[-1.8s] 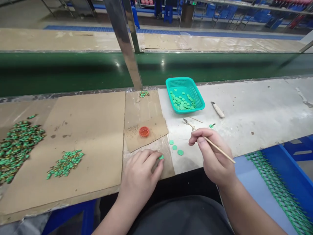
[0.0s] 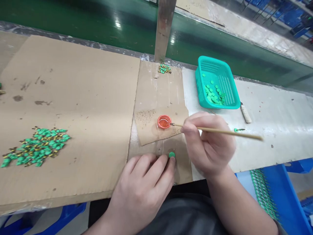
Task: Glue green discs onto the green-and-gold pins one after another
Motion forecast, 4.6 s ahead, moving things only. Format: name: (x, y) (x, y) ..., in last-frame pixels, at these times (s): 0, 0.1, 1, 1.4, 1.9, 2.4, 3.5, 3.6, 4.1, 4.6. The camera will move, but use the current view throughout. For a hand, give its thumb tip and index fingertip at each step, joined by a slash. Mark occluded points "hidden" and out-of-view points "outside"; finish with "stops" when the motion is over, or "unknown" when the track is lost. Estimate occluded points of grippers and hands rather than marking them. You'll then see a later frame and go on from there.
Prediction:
wooden glue applicator stick: (215, 131) (240, 162) (213, 191) (213, 189) (234, 139) (196, 122) (219, 186) (219, 185) (217, 184) (242, 180)
right hand: (186, 128)/(186, 135) (194, 146)/(192, 150) (190, 172)/(184, 179) (188, 171)/(183, 177) (196, 133)/(194, 137) (176, 120)/(177, 129) (195, 167)/(187, 173) (195, 167)/(187, 172) (194, 166)/(187, 171) (216, 164)/(220, 169)

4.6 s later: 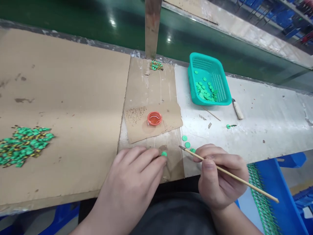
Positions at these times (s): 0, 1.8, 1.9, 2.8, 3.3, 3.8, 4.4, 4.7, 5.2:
wooden glue applicator stick: (228, 174) (235, 174) (231, 165) (216, 190) (227, 157) (227, 157) (228, 156) (227, 154) (201, 140)
green-and-gold pin: hidden hidden outside (172, 182) (170, 154) (172, 155) stops
right hand: (204, 159)/(207, 164) (219, 186)/(209, 181) (215, 186)/(207, 185) (207, 182)/(193, 184) (220, 163)/(215, 167) (215, 164)/(209, 163) (215, 164)/(209, 163) (209, 164)/(202, 168) (188, 161)/(182, 163)

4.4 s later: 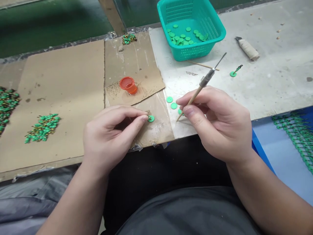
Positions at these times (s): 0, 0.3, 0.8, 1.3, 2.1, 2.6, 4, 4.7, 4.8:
wooden glue applicator stick: (199, 90) (202, 90) (159, 82) (156, 86) (149, 92) (153, 75) (245, 72) (224, 86) (231, 86)
green disc: (151, 119) (151, 119) (152, 119) (153, 119) (152, 119) (152, 119) (144, 127) (148, 144) (159, 134)
green-and-gold pin: (148, 117) (150, 117) (150, 117) (150, 118) (150, 117) (149, 117) (136, 122) (134, 125) (148, 115)
left hand: (144, 115)/(146, 118) (147, 117)/(150, 119) (146, 117)/(147, 115) (147, 118)/(149, 116) (147, 118)/(149, 117) (146, 118)/(148, 116) (133, 118)/(130, 119) unknown
right hand: (185, 107)/(175, 106) (183, 112)/(173, 117) (152, 112)/(147, 115) (148, 113)/(148, 118) (149, 113)/(151, 124) (150, 104)/(151, 113) (207, 88)/(205, 97) (207, 91)/(202, 104) (209, 92)/(203, 105)

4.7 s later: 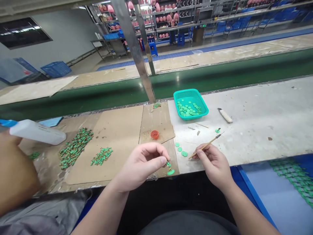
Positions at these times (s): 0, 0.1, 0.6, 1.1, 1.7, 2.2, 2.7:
wooden glue applicator stick: (205, 146) (209, 146) (231, 168) (239, 171) (225, 167) (204, 164) (175, 130)
green disc: (171, 172) (175, 168) (217, 129) (213, 131) stops
green-and-gold pin: (168, 164) (172, 161) (219, 126) (215, 129) stops
green disc: (184, 153) (184, 153) (184, 153) (184, 153) (173, 155) (164, 157) (161, 156)
left hand: (174, 159)/(167, 162) (177, 156)/(170, 159) (218, 127)/(213, 127) (190, 133)/(190, 134) (183, 154)/(183, 157) (161, 157)/(165, 155) (160, 163)/(163, 161)
right hand: (196, 148)/(196, 153) (198, 149)/(197, 154) (227, 168)/(223, 170) (230, 170)/(226, 174) (215, 169)/(212, 173) (203, 160)/(198, 156) (171, 132)/(167, 133)

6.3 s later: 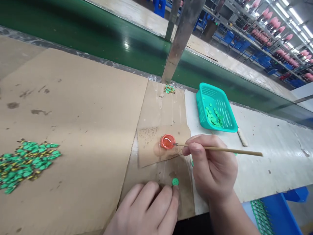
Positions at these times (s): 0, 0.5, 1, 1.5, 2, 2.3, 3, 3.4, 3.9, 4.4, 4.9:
wooden glue applicator stick: (218, 149) (205, 147) (221, 214) (217, 212) (216, 210) (238, 208) outside (244, 219) (223, 200) (235, 213) outside
left hand: (167, 198)/(175, 191) (165, 196)/(174, 190) (169, 202)/(178, 193) (170, 202)/(178, 195) (169, 200)/(178, 195) (170, 202)/(178, 195) (184, 190)/(185, 189) (134, 167)/(128, 163) outside unknown
right hand: (187, 145)/(185, 151) (180, 143)/(178, 151) (215, 209)/(205, 200) (205, 208)/(199, 202) (208, 210)/(199, 198) (218, 199)/(214, 188) (242, 219)/(238, 218) (233, 209)/(216, 198) (209, 200)/(201, 187) (218, 207)/(210, 200) outside

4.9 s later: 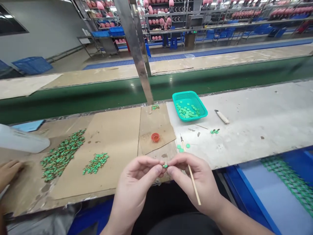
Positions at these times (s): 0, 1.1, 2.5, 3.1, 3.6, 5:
wooden glue applicator stick: (191, 173) (188, 175) (190, 143) (199, 143) (201, 149) (175, 152)
green-and-gold pin: (165, 166) (165, 168) (170, 159) (171, 158) (172, 159) hidden
left hand: (164, 166)/(157, 165) (167, 170)/(164, 165) (168, 159)/(171, 159) (169, 159)/(171, 158) (169, 161)/(172, 159) (170, 161)/(174, 160)
right hand: (167, 169)/(165, 168) (170, 173)/(164, 170) (190, 151)/(187, 141) (193, 151)/(189, 148) (195, 154)/(190, 152) (176, 158)/(176, 166)

